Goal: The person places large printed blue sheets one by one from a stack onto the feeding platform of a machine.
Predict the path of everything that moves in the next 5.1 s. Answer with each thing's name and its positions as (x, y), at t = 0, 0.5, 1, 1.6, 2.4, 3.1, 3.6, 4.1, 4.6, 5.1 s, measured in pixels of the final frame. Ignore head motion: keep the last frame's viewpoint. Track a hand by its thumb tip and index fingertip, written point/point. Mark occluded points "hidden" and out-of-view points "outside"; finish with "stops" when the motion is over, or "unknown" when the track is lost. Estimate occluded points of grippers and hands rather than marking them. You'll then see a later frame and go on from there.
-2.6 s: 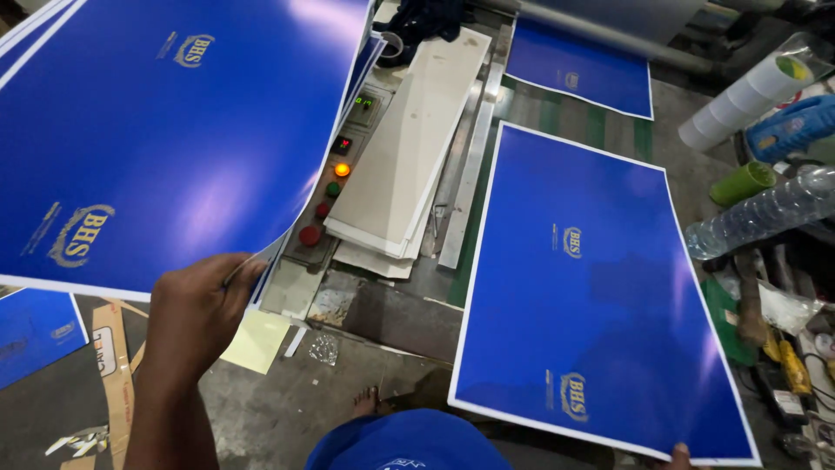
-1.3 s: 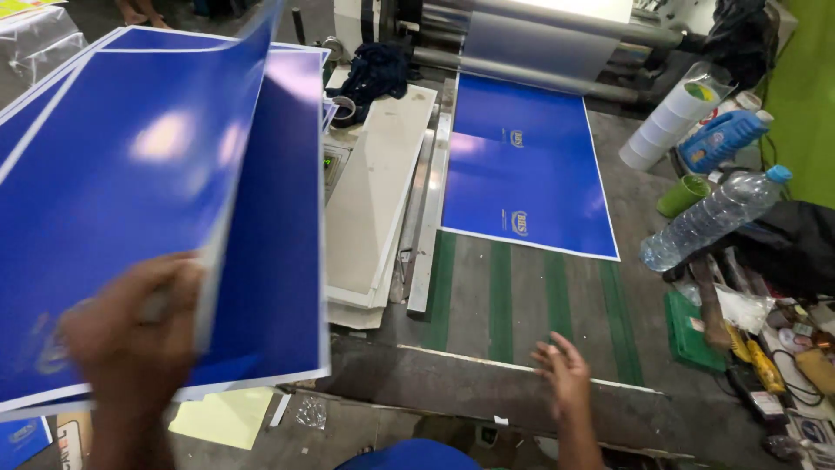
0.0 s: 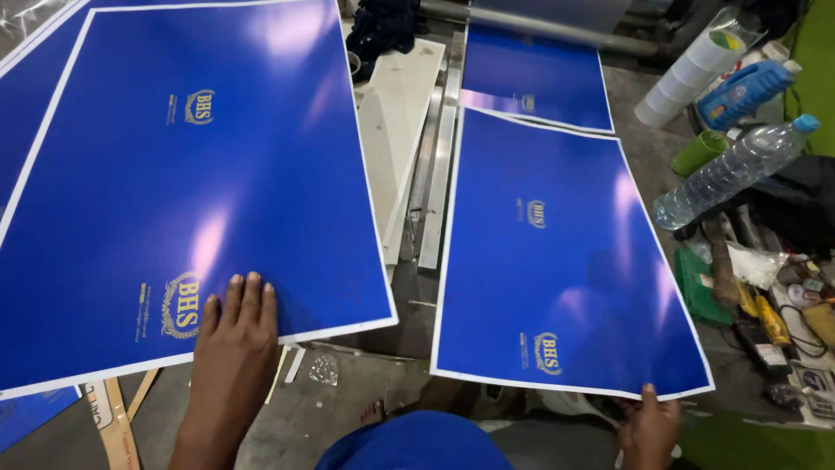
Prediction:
blue printed sheet: (555, 255) (536, 220) (520, 86) (520, 86) (520, 86) (520, 86) (520, 86) (520, 86) (520, 86) hidden
blue printed sheet: (196, 183) (184, 198) (195, 208) (317, 230) (527, 250) (549, 263) (543, 246) (536, 182) (529, 63) (529, 63)
blue printed sheet: (29, 91) (29, 91) (29, 91) (29, 91) (29, 91) (117, 182) (123, 192) (119, 182) (188, 226) (274, 254)
left hand: (263, 329)/(263, 283) (257, 310)/(262, 286) (291, 326)/(309, 280) (437, 375)/(435, 328) (227, 289)/(151, 273) (205, 269)/(196, 295) (237, 312)/(231, 305) (227, 315)/(220, 316) (384, 313)/(381, 294) (466, 373)/(463, 342)
right hand: (648, 385)/(651, 374) (617, 309)/(618, 302) (572, 319)/(588, 306) (470, 329)/(463, 319) (618, 374)/(621, 363) (642, 400)/(644, 392) (622, 367)/(628, 357) (601, 263)/(596, 262) (506, 312)/(508, 295) (450, 355)/(444, 351)

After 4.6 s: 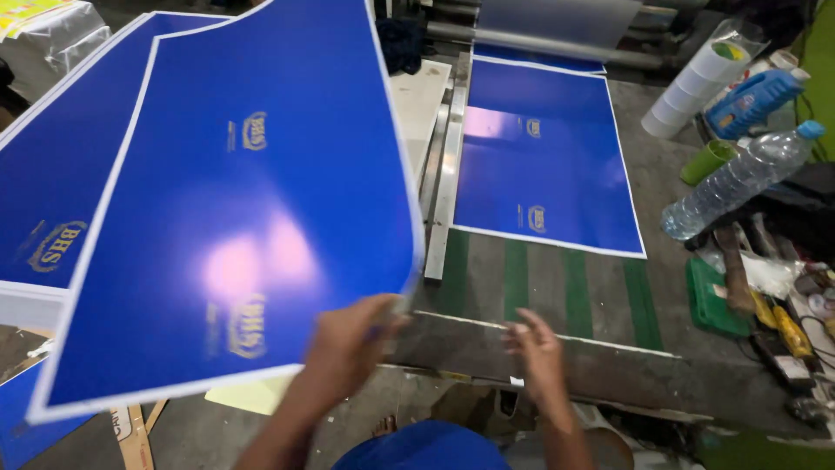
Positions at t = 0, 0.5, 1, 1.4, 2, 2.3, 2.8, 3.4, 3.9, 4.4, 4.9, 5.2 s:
blue printed sheet: (248, 209) (304, 252) (383, 247) (496, 247) (557, 260) (553, 237) (549, 173) (533, 78) stops
blue printed sheet: (72, 163) (72, 163) (72, 163) (72, 163) (72, 163) (159, 171) (132, 162) (81, 159) outside hidden (468, 253) (540, 275)
left hand: (398, 320)/(396, 300) (478, 382)/(475, 351) (350, 335)/(346, 312) (244, 313)/(176, 289) (222, 306)/(189, 301) (202, 307)/(187, 338) (174, 281)/(167, 305) (144, 242)/(141, 257) (427, 363)/(427, 344) (458, 446)/(464, 404) (272, 316)/(233, 287) (233, 306)/(196, 297)
right hand: (518, 326)/(519, 310) (461, 369)/(456, 365) (524, 350)/(522, 346) (600, 361)/(599, 355) (653, 393)/(652, 385) (634, 347)/(635, 342) (617, 273)/(617, 267) (555, 320)/(552, 306) (403, 395)/(400, 368) (471, 372)/(471, 345) (594, 367)/(597, 357) (645, 394)/(648, 384)

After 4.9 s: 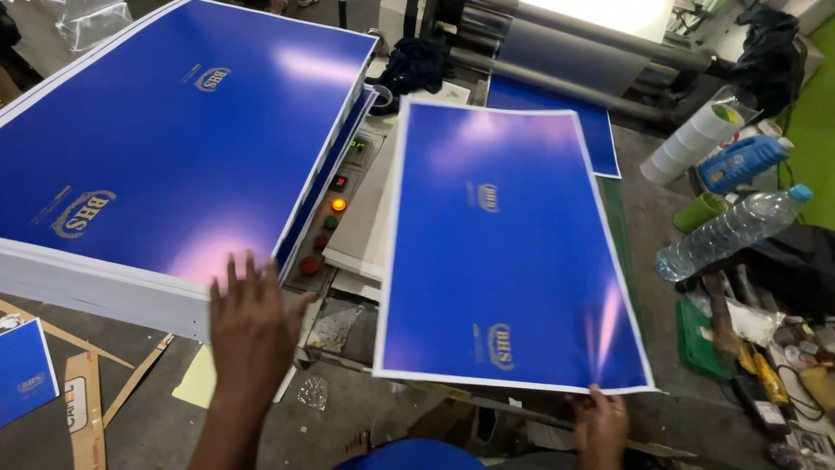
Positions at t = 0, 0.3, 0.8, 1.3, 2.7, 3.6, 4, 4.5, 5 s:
blue printed sheet: (506, 248) (563, 278) (576, 222) (638, 163) (638, 163) (638, 163) (638, 163) hidden hidden
blue printed sheet: (183, 137) (183, 137) (195, 133) (179, 133) (468, 285) (551, 274) (543, 212) (567, 93) (567, 93)
blue printed sheet: hidden hidden hidden hidden (189, 127) (216, 160) (231, 165) (361, 205) (431, 199)
left hand: (307, 296)/(273, 265) (269, 284)/(235, 272) (239, 263)/(223, 283) (187, 234)/(173, 245) (253, 267)/(199, 239) (287, 276)/(280, 278) (320, 309)/(317, 297) (476, 342)/(470, 330) (289, 247)/(268, 245)
right hand: (593, 385)/(596, 376) (640, 417)/(642, 407) (622, 331)/(620, 327) (586, 310)/(596, 304) (558, 399)/(559, 389) (621, 397)/(622, 387) (603, 294)/(599, 289) (429, 373)/(439, 333) (515, 357)/(520, 339)

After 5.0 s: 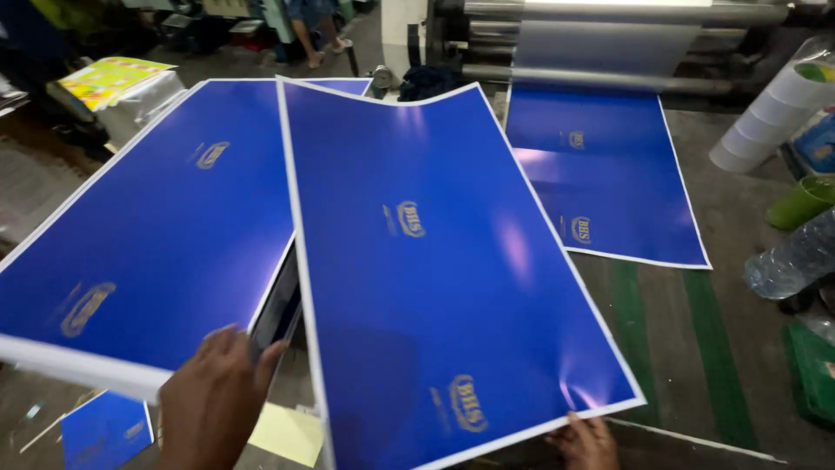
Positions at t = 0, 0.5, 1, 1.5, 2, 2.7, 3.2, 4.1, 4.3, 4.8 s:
blue printed sheet: (437, 268) (552, 277) (609, 330) (599, 305) (594, 139) stops
blue printed sheet: (163, 215) (163, 215) (208, 217) (201, 231) (192, 219) (344, 298) (485, 299) (611, 321) (627, 337) (604, 283)
blue printed sheet: hidden hidden hidden hidden hidden (207, 313) (207, 313) (205, 222) (225, 215) (222, 212)
left hand: (289, 341)/(271, 339) (273, 354)/(266, 356) (210, 326)/(212, 343) (234, 328)/(231, 326) (218, 318)/(222, 324) (494, 418)/(486, 402) (554, 442)/(548, 418) (238, 366)/(199, 389) (214, 348)/(197, 367) (194, 318)/(172, 347)
right hand: (571, 416)/(576, 393) (671, 412)/(672, 393) outside (680, 438)/(679, 427) (655, 417)/(645, 403) (475, 430)/(477, 392) (500, 446)/(518, 411) outside outside (710, 418)/(711, 408)

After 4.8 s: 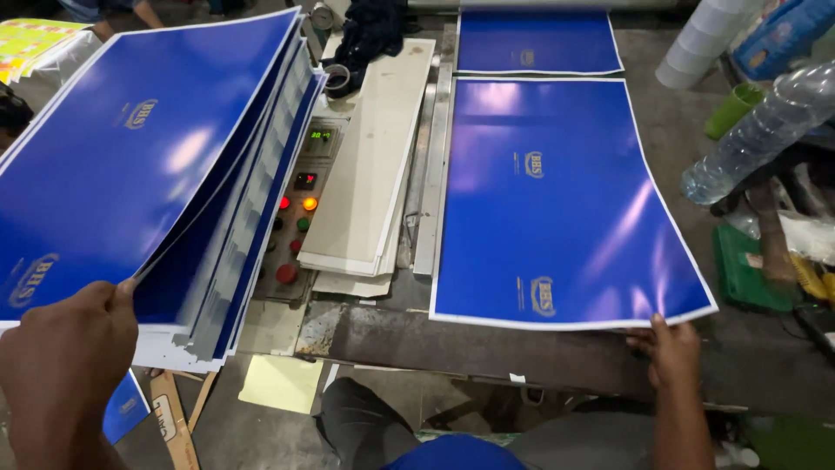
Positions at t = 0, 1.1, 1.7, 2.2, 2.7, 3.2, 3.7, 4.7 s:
blue printed sheet: (555, 202) (522, 36) (522, 36) (522, 36) (522, 36) (522, 36) (522, 36) hidden
blue printed sheet: (124, 163) (276, 234) (446, 244) (565, 248) (563, 233) (513, 42) stops
blue printed sheet: hidden (59, 199) (59, 199) (121, 166) (156, 172) (192, 179) (334, 195) (568, 244)
blue printed sheet: hidden hidden hidden hidden (23, 199) (23, 199) (23, 199) (87, 187)
left hand: (124, 285)/(107, 317) (460, 341)/(461, 328) (239, 301)/(207, 303) (173, 316)/(164, 335) unknown
right hand: (655, 315)/(656, 307) (427, 377)/(426, 354) (580, 344)/(580, 333) (690, 387)/(692, 372) (671, 383)/(669, 376) (634, 313)/(634, 304) (478, 356)/(479, 328) (691, 377)/(704, 358)

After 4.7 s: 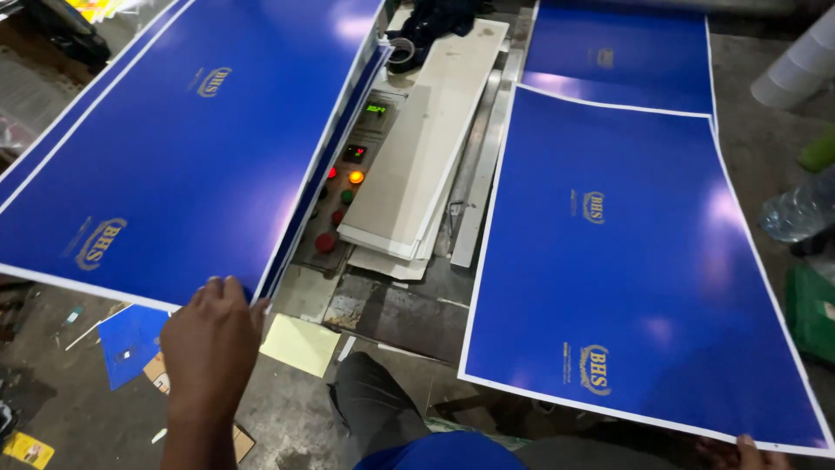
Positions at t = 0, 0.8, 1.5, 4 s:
blue printed sheet: (626, 268) (624, 281) (610, 212) (610, 212)
blue printed sheet: (183, 150) (212, 149) (168, 137) (634, 274)
blue printed sheet: hidden hidden (277, 151) (206, 171)
left hand: (259, 301)/(237, 310) (200, 267)/(182, 297) (168, 260)/(170, 269) (291, 292)/(276, 303)
right hand: (740, 432)/(758, 413) outside/(739, 459) (697, 382)/(705, 374) (748, 448)/(756, 427)

